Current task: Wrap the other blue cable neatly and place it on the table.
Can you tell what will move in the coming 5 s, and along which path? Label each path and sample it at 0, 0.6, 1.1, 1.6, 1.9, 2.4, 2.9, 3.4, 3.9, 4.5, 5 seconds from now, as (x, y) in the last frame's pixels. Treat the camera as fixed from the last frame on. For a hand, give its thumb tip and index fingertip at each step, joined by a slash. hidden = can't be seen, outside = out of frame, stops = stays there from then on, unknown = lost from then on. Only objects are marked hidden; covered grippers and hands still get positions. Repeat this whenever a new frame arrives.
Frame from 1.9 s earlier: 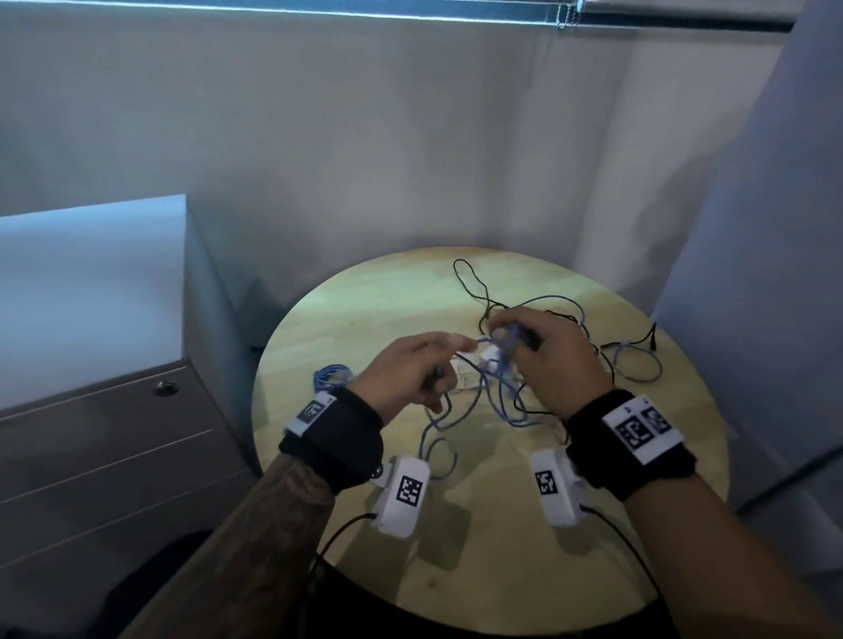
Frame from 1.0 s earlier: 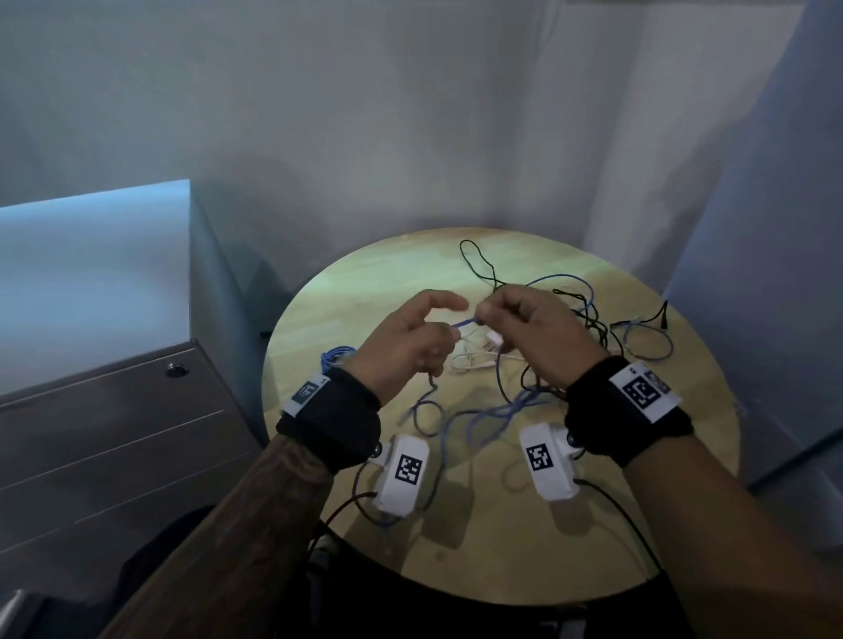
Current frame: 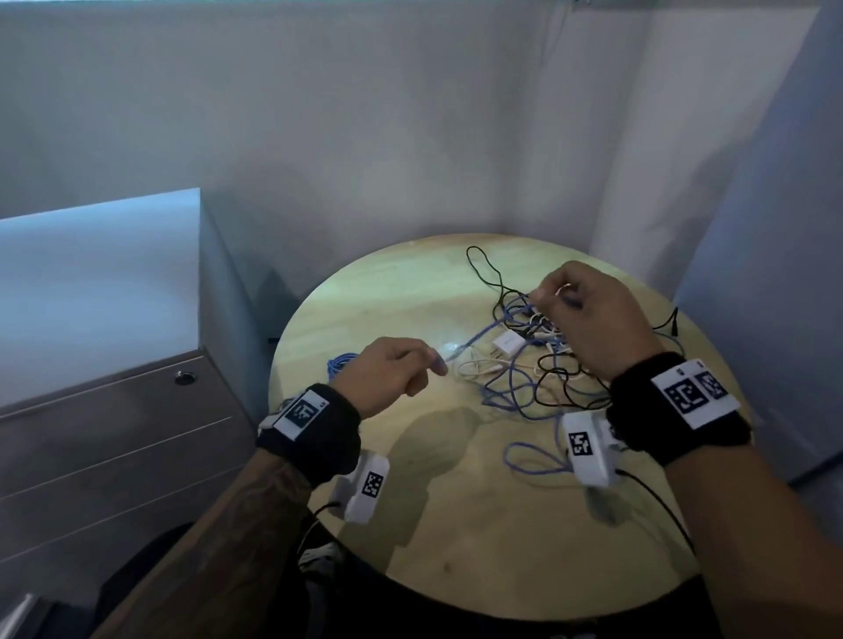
blue network cable: (498, 329) (517, 392) (421, 349) (440, 374) (486, 371) (466, 369) (424, 355) (446, 341) (397, 343) (461, 356) (358, 308)
left hand: (434, 348)/(445, 370) (446, 339)/(446, 343) (398, 293)/(409, 282) (428, 317)/(441, 307) (460, 347)/(485, 365) (444, 319)/(468, 314) (417, 330)/(431, 332) (419, 319)/(423, 325) (391, 313)/(402, 305) (424, 338)/(409, 365) (307, 281)/(294, 301)
right hand: (532, 292)/(543, 302) (538, 291)/(541, 309) (433, 358)/(449, 381) (433, 380)/(453, 399) (502, 319)/(495, 321) (485, 320)/(470, 321) (447, 351)/(451, 368) (466, 347)/(451, 347) (423, 422)/(426, 424) (488, 349)/(472, 338) (501, 352)/(513, 387)

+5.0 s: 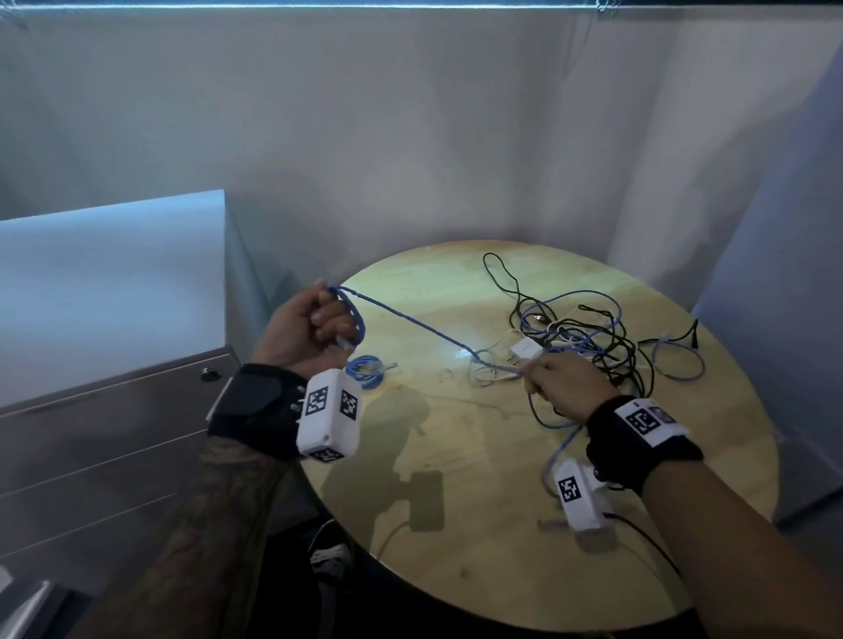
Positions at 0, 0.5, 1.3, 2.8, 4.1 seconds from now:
blue network cable: (382, 311) (452, 346) (413, 334) (404, 328) (457, 379)
left hand: (334, 283)/(321, 303) (444, 317)/(428, 354) (408, 313)/(417, 301) (384, 299)/(399, 296) (462, 338)/(443, 378)
right hand: (521, 360)/(533, 395) (469, 346)/(467, 364) (445, 406)/(437, 410) (422, 419)/(434, 435) (488, 336)/(472, 311)

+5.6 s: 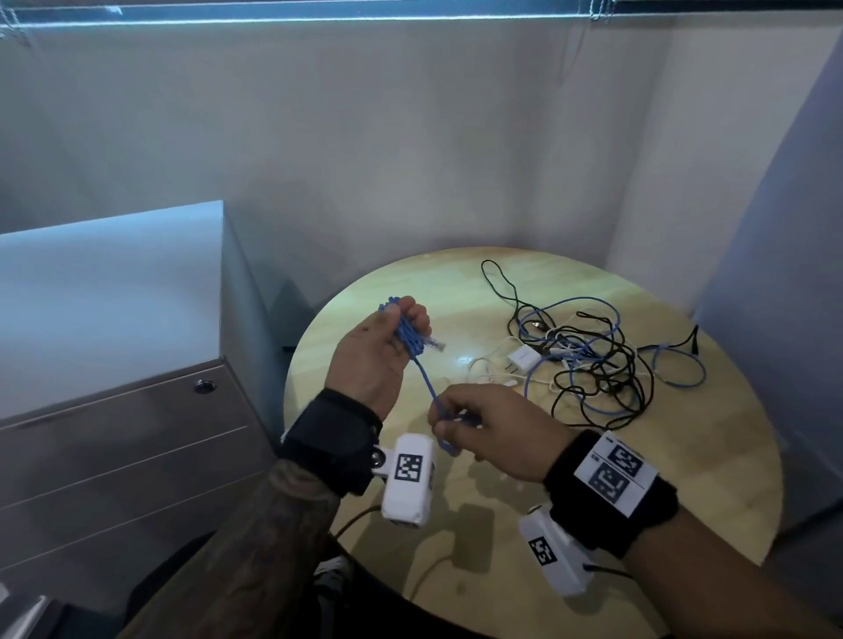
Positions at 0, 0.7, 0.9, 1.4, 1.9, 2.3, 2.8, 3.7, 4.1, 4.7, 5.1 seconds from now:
blue network cable: (411, 339) (455, 397) (462, 399) (444, 389) (428, 369) (435, 360) (445, 367) (446, 374) (448, 377) (445, 372) (423, 348)
left hand: (393, 310)/(413, 306) (466, 401)/(440, 425) (464, 381)/(444, 415) (452, 355)/(427, 393) (420, 321)/(401, 362) (416, 309)/(406, 353) (431, 316)/(420, 361) (448, 330)/(453, 372) (440, 327)/(440, 363) (437, 335)/(459, 338) (399, 315)/(421, 313)
right hand: (445, 420)/(439, 423) (589, 293)/(600, 344) (553, 332)/(584, 379) (476, 372)/(482, 395) (495, 346)/(480, 348) (495, 363)/(462, 345) (508, 337)/(483, 338) (465, 373)/(475, 383) (455, 373)/(470, 385) (506, 335)/(506, 347) (504, 367)/(494, 359)

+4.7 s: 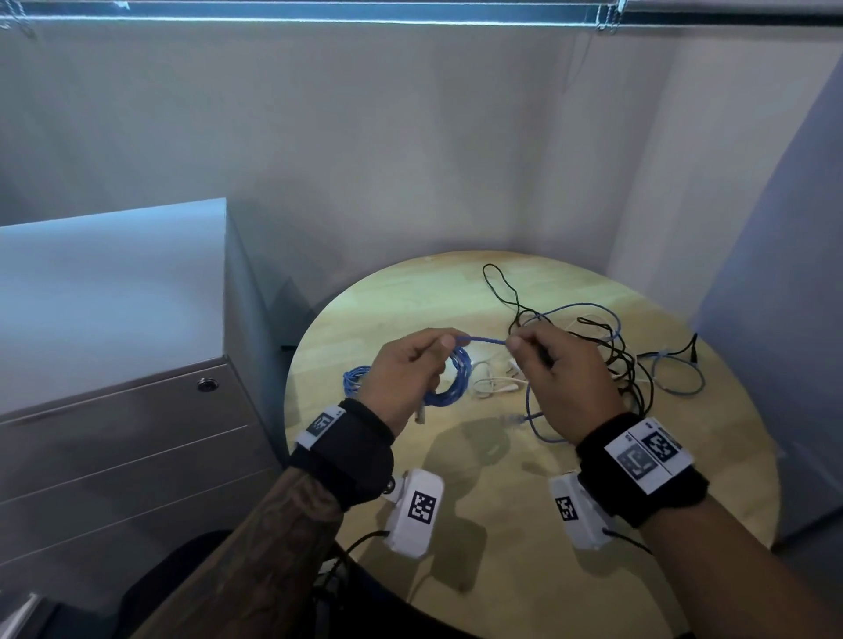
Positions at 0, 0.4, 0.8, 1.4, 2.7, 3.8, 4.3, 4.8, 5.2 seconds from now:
blue network cable: (450, 374) (429, 350) (448, 357) (434, 356) (472, 358) (478, 388) (475, 396) (485, 412) (473, 398)
left hand: (443, 337)/(465, 341) (406, 316)/(427, 315) (430, 325)/(449, 324) (414, 321)/(432, 322) (451, 337)/(470, 336) (492, 371)/(493, 365) (476, 351)/(487, 366) (483, 388)/(494, 398) (477, 372)/(486, 384)
right hand: (513, 339)/(512, 351) (509, 371)/(500, 363) (455, 382)/(457, 386) (507, 343)/(487, 333) (444, 350)/(456, 340) (503, 333)/(501, 320) (560, 292)/(573, 302) (593, 281)/(603, 290) (582, 279)/(599, 289)

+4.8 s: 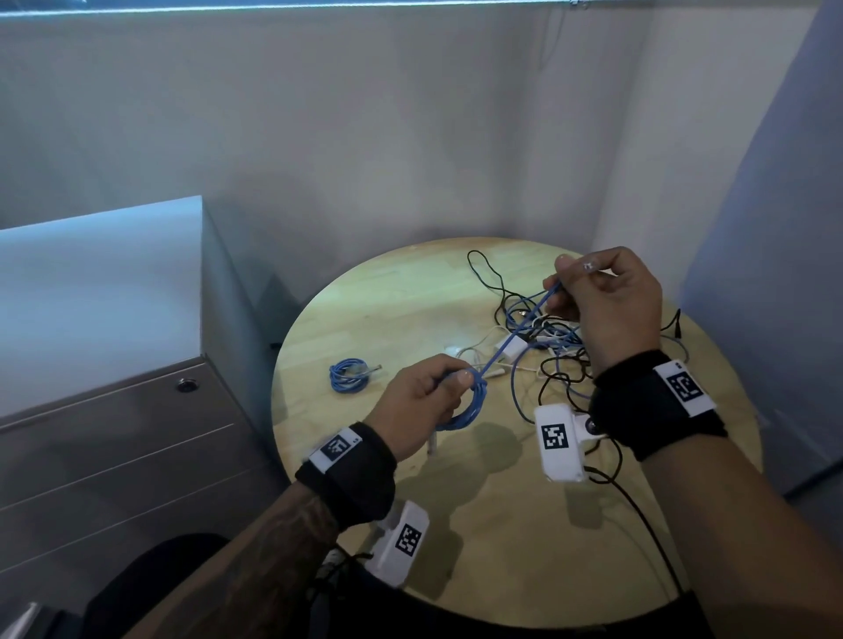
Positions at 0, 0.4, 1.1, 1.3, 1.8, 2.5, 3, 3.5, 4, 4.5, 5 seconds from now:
blue network cable: (465, 397) (448, 384) (433, 359) (432, 353) (440, 347) (443, 366) (425, 355) (445, 382) (425, 349) (428, 349) (418, 377)
left hand: (462, 374)/(474, 383) (455, 357)/(465, 369) (428, 330)/(446, 333) (425, 325)/(446, 324) (428, 325)/(443, 321) (437, 332)/(448, 340) (443, 331)/(442, 329) (446, 368)/(457, 368) (417, 334)/(433, 329) (425, 331)/(431, 322) (413, 356)/(411, 357)
right hand: (566, 260)/(576, 269) (554, 259)/(571, 268) (461, 340)/(451, 312) (439, 335)/(460, 283) (411, 373)/(446, 295) (457, 320)/(463, 319) (453, 310)/(449, 300) (516, 290)/(500, 305) (454, 353)/(441, 353) (436, 360)/(433, 362) (447, 363)/(451, 375)

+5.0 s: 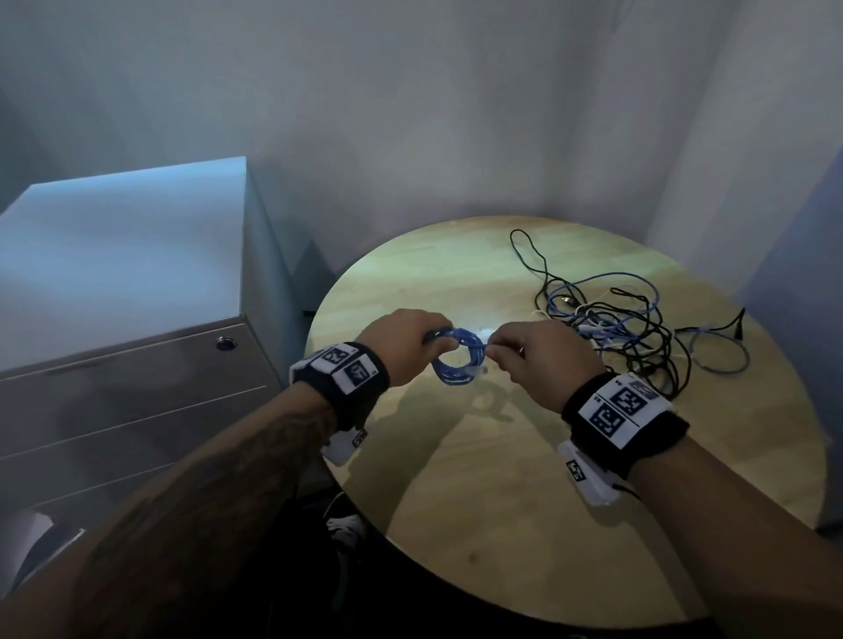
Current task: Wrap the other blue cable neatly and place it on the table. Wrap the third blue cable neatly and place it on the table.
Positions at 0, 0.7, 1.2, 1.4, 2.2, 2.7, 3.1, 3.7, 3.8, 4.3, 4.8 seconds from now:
blue network cable: (457, 356) (369, 392) (374, 386) (376, 384) (376, 384) (376, 384) (376, 384) hidden hidden hidden hidden
blue network cable: (609, 325) (609, 325) (609, 325) (646, 322) (724, 291) (655, 212) (625, 217) (621, 258) (610, 264) (554, 292) (518, 337)
tangled black cable: (622, 333) (622, 333) (622, 333) (622, 333) (656, 339) (668, 337) (647, 323) stops
left hand: (451, 334)/(449, 335) (366, 377)/(353, 378) (475, 313)/(466, 311) (584, 319)/(578, 322) (579, 262)/(585, 266) (575, 141)/(596, 143) (517, 117)/(531, 118) (491, 299)/(495, 284) (471, 312)/(489, 304) (515, 312)/(516, 318) (478, 274)/(498, 272)
right hand: (488, 345)/(491, 357) (537, 348)/(540, 344) (635, 342)/(651, 333) (625, 349)/(654, 343) (666, 350)/(655, 351) (592, 293)/(582, 272) (546, 328)/(537, 329) (543, 287)/(558, 313) (564, 292)/(576, 318) (561, 283)/(558, 274) (518, 316)/(506, 322)

